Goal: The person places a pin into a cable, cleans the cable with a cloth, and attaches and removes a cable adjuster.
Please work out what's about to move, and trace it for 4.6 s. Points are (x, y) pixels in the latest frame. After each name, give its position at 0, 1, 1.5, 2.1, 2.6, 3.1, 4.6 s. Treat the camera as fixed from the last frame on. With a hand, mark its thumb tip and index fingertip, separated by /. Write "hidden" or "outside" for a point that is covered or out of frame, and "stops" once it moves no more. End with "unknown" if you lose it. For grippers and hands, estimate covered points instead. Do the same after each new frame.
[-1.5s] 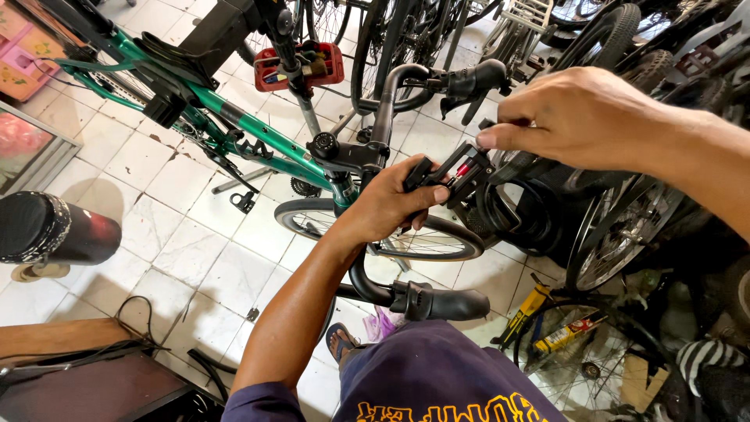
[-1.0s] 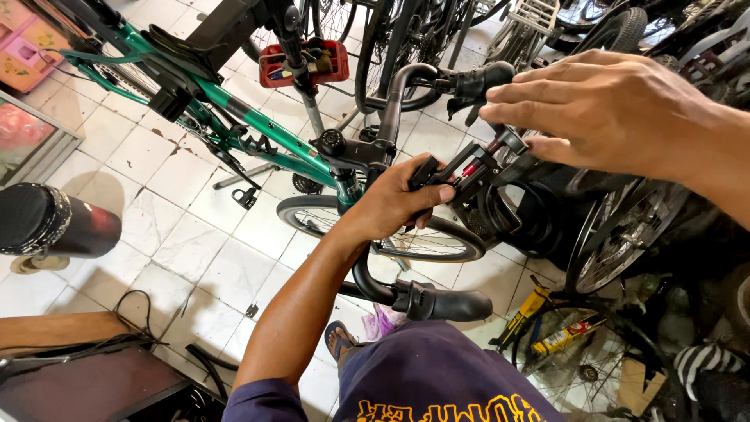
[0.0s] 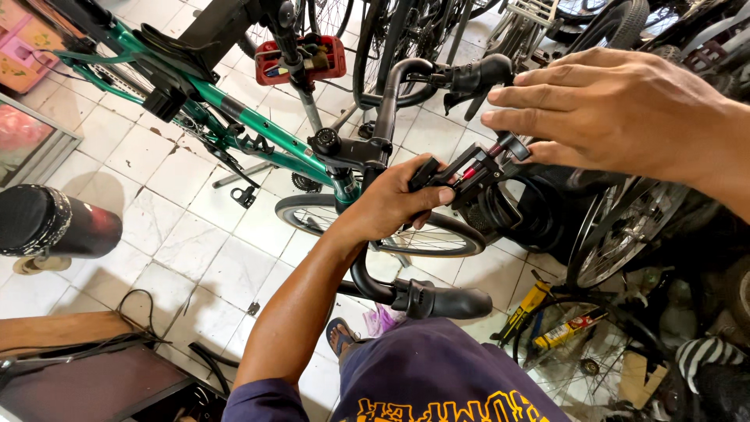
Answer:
right hand: (530, 155)/(488, 116) (529, 152)/(496, 119) (486, 130)/(504, 162) (507, 160)/(531, 142) (522, 141)/(493, 118) (487, 140)/(544, 172) (503, 173)/(525, 147)

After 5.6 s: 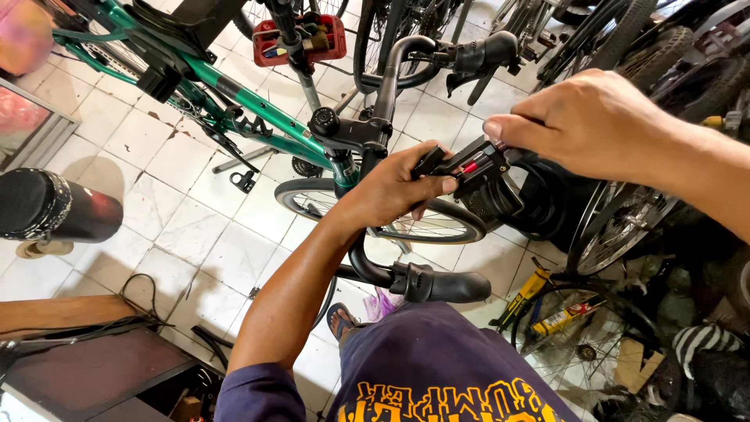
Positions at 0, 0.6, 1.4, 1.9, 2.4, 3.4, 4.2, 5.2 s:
black hose pin press tool with red piston: (472, 165) (474, 165) (475, 160) (478, 145) (477, 126) (484, 117) (490, 162) (490, 166)
left hand: (456, 184)/(456, 170) (457, 184)/(452, 176) (456, 184)/(453, 171) (454, 173)/(453, 159) (429, 145)/(439, 129) (454, 146)/(453, 124) (460, 184)/(460, 158) (461, 186)/(463, 161)
right hand: (492, 127)/(550, 148) (531, 161)/(506, 110) (526, 153)/(500, 96) (522, 155)/(506, 78) (495, 110)/(504, 120) (506, 108)/(510, 106) (536, 163)/(541, 118) (522, 136)/(570, 156)

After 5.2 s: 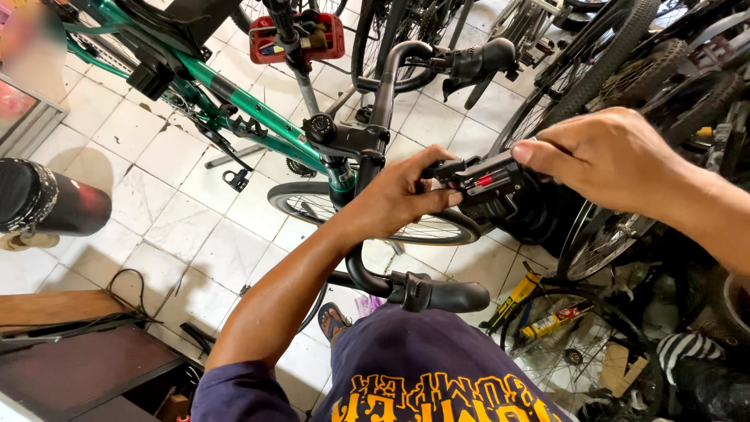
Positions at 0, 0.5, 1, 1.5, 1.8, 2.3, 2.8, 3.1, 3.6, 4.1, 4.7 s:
black hose pin press tool with red piston: (487, 179) (490, 179) (491, 186) (491, 186) (491, 187) (491, 184) (485, 166) (483, 167) (469, 128) (422, 115) (412, 111)
thin black brake cable: hidden hidden hidden hidden hidden hidden hidden hidden (430, 177) (406, 191) (396, 190)
left hand: (458, 199)/(460, 174) (462, 201)/(463, 175) (462, 204)/(465, 177) (460, 205)/(464, 180) (462, 205)/(462, 185) (463, 199)/(463, 178) (453, 179)/(451, 170) (450, 177)/(448, 167) (432, 154)/(422, 147) (389, 135)/(377, 156) (381, 161)/(375, 120)
right hand: (520, 150)/(567, 172) (538, 184)/(529, 124) (526, 173)/(556, 173) (547, 187)/(527, 141) (537, 185)/(544, 163) (527, 161)/(546, 183) (544, 172)/(532, 143) (541, 148)/(529, 120) (457, 160)/(455, 143) (399, 160)/(404, 145) (403, 150)/(407, 127)

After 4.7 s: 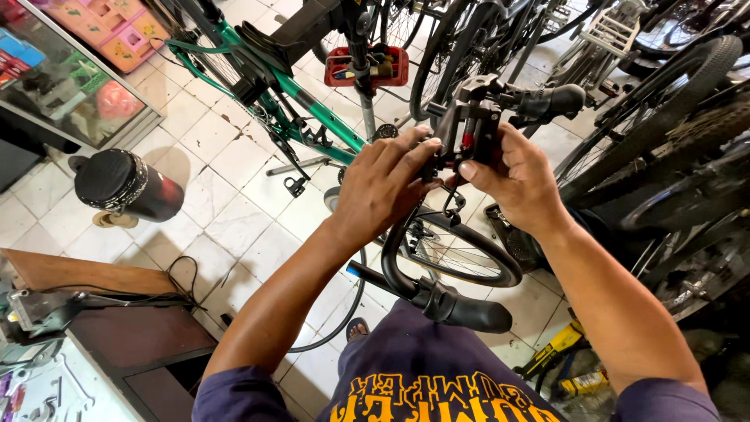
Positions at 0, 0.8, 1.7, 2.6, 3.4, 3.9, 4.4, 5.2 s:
black hose pin press tool with red piston: (470, 134) (466, 133) (466, 142) (460, 149) (398, 118) (381, 171) (435, 182) (462, 196)
thin black brake cable: (448, 198) (448, 198) (448, 198) (448, 198) (427, 183) (430, 204) hidden hidden
left hand: (436, 175)/(436, 139) (420, 169)/(431, 138) (412, 161)/(419, 172) (423, 168)/(417, 154) (395, 132)/(390, 119) (369, 180)/(368, 175) (422, 184)/(434, 184) (457, 194)/(459, 201)
right hand: (457, 167)/(464, 148) (450, 166)/(456, 148) (456, 174)/(460, 155) (448, 184)/(448, 162) (429, 190)/(423, 183) (432, 182)/(428, 172) (454, 162)/(454, 147) (506, 150)/(493, 158)

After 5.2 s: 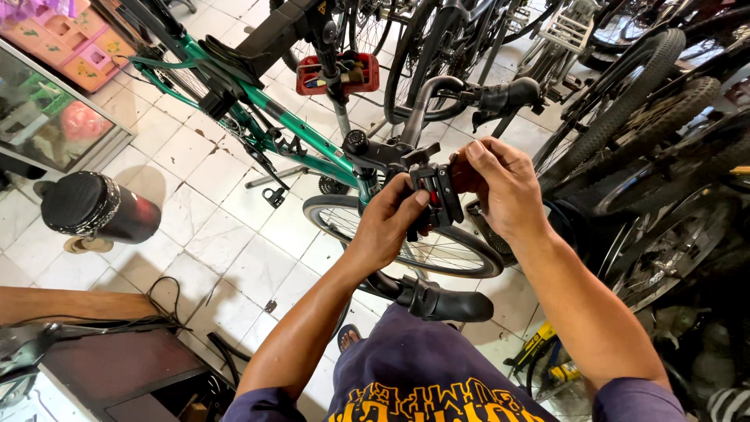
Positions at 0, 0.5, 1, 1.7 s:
right hand: (472, 146)/(461, 155) (455, 157)/(453, 152) (448, 159)/(446, 164) (458, 175)/(446, 176)

